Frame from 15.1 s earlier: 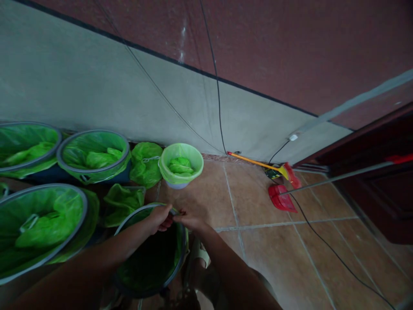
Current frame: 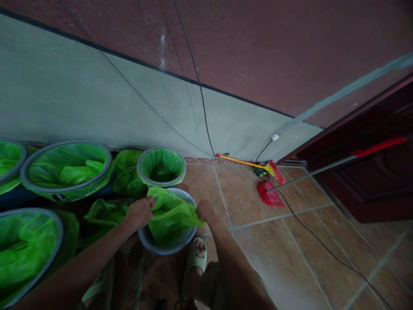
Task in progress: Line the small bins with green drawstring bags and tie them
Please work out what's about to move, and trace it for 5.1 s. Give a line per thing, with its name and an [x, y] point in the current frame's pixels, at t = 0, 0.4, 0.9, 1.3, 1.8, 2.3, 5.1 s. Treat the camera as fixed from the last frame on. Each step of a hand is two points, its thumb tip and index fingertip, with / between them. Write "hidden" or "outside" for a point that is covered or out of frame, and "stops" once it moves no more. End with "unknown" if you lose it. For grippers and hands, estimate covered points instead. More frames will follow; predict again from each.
left hand: [146, 212]/[153, 209] [134, 190]/[137, 174] [150, 204]/[138, 200] [142, 208]/[141, 204] [141, 203]/[144, 203] [149, 215]/[150, 214] [142, 208]/[147, 206]
right hand: [199, 212]/[198, 212] [206, 221]/[207, 227] [194, 224]/[196, 219] [196, 216]/[191, 217] [200, 225]/[201, 222] [195, 221]/[194, 217] unknown

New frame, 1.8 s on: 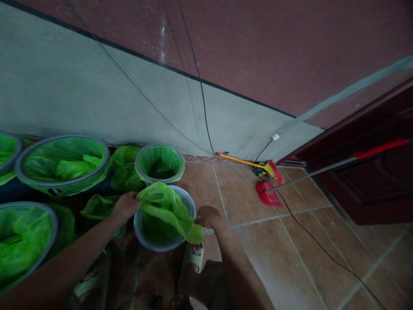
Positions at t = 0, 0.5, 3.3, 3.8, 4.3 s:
left hand: [138, 200]/[141, 200] [146, 212]/[147, 211] [139, 205]/[144, 203] [126, 198]/[126, 201] [141, 208]/[133, 199]
right hand: [197, 223]/[198, 220] [192, 219]/[191, 215] unknown

